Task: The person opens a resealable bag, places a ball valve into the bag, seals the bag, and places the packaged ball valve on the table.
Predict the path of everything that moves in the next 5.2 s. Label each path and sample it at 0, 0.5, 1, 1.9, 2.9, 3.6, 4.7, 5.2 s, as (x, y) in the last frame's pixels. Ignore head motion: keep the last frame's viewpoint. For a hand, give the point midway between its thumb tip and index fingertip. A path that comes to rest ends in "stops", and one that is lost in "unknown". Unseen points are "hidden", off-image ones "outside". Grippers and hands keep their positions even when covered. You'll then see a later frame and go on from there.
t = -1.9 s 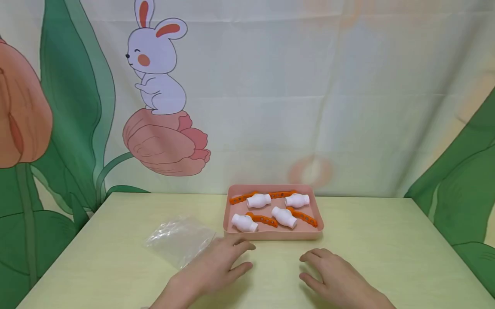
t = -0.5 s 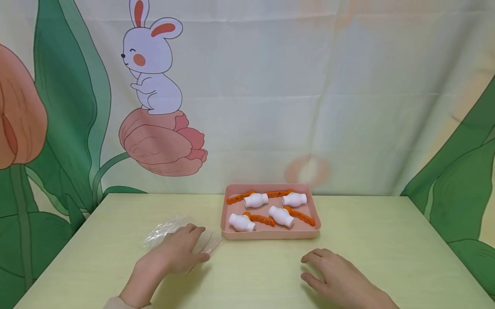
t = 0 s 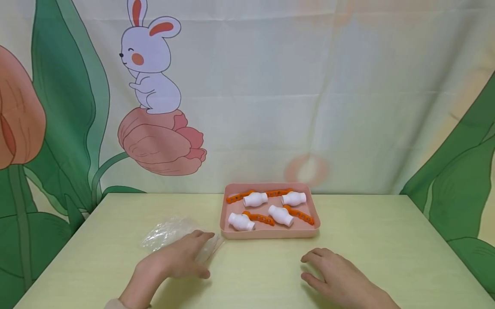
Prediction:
clear resealable plastic bag: (186, 242) (188, 243) (191, 249) (194, 251) (208, 256) (227, 261) (249, 264) (250, 265)
left hand: (211, 244) (203, 243) (206, 246) (210, 243) (224, 248) (240, 250) (258, 255) (260, 257)

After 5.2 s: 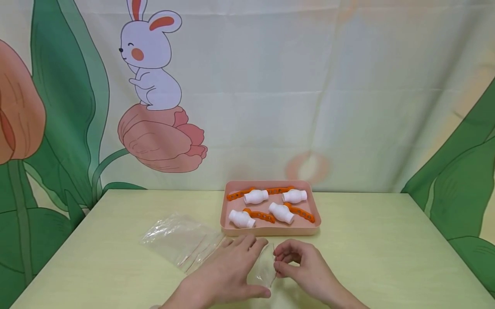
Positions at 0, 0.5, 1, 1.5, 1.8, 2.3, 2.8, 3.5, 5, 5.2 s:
left hand: (261, 255) (259, 252) (253, 251) (252, 251) (252, 251) (253, 251) (249, 252) (248, 251) stops
right hand: (265, 249) (268, 245) (269, 245) (269, 246) (266, 247) (262, 249) (264, 250) (264, 249) (268, 247) (272, 238)

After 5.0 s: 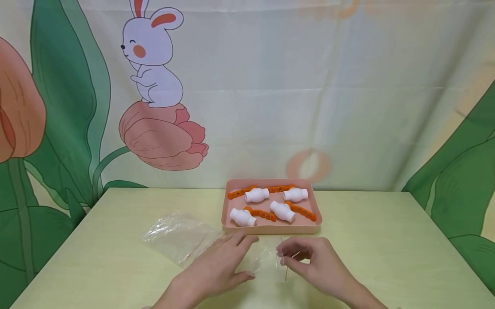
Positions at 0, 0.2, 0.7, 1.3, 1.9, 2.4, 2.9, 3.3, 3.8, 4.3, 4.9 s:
right hand: (269, 245) (274, 236) (277, 210) (274, 203) (279, 206) (280, 210) (279, 209) (280, 204) (279, 203) (279, 201) (288, 203)

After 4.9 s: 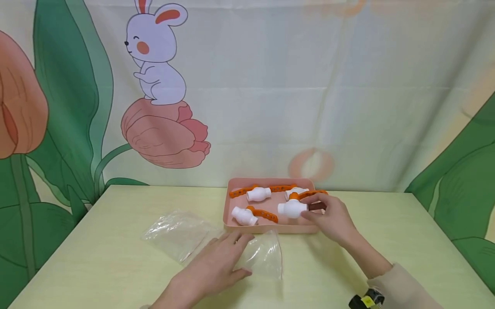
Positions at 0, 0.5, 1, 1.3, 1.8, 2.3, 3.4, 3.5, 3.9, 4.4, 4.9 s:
clear resealable plastic bag: (254, 255) (252, 247) (253, 241) (252, 241) (251, 241) (250, 241) (249, 246) (249, 246) (253, 247) (256, 247) (258, 248)
white ball valve with orange handle: (293, 208) (298, 220) (294, 225) (293, 230) (285, 236) (286, 241) (276, 244) (276, 244) (273, 245) stops
left hand: (247, 243) (249, 234) (248, 232) (248, 231) (249, 232) (249, 230) (258, 233) (259, 232) (262, 232) stops
right hand: (290, 202) (296, 214) (294, 220) (293, 224) (287, 230) (287, 233) (279, 237) (278, 237) (276, 238) (271, 235) (268, 235)

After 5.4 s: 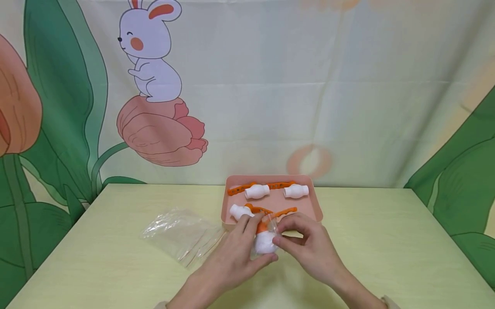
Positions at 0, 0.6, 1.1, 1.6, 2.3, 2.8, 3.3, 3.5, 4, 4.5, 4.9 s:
clear resealable plastic bag: (258, 245) (260, 250) (262, 254) (264, 254) (268, 252) (268, 250) (268, 247) (269, 245) (268, 236) (271, 234) (275, 234)
white ball valve with orange handle: (266, 240) (270, 240) (270, 243) (269, 250) (273, 254) (274, 256) (272, 255) (272, 254) (271, 246) (275, 243) (282, 242)
left hand: (262, 226) (258, 215) (260, 216) (261, 216) (263, 216) (263, 217) (261, 215) (258, 212) (249, 202) (251, 198) (255, 200)
right hand: (266, 228) (269, 222) (269, 220) (270, 220) (271, 222) (270, 221) (270, 222) (274, 214) (264, 232) stops

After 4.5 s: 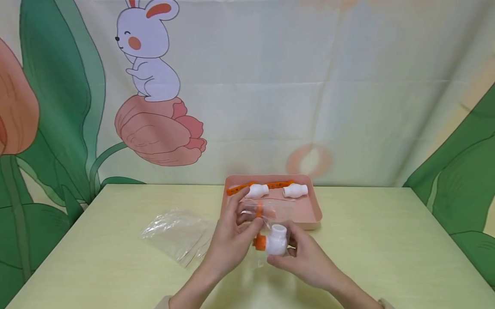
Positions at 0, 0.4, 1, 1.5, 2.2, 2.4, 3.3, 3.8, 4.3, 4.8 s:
clear resealable plastic bag: (271, 233) (274, 233) (277, 232) (276, 237) (276, 241) (276, 242) (276, 242) (278, 245) (278, 246) (282, 248)
white ball valve with orange handle: (275, 243) (282, 242) (286, 242) (281, 249) (280, 256) (280, 257) (279, 257) (284, 261) (285, 262) (290, 265)
left hand: (250, 198) (254, 199) (259, 207) (258, 206) (257, 207) (257, 206) (252, 208) (256, 209) (259, 211) (263, 213)
right hand: (260, 233) (264, 232) (267, 234) (262, 237) (278, 209) (283, 208) (285, 212) (283, 214) (281, 213) (279, 214)

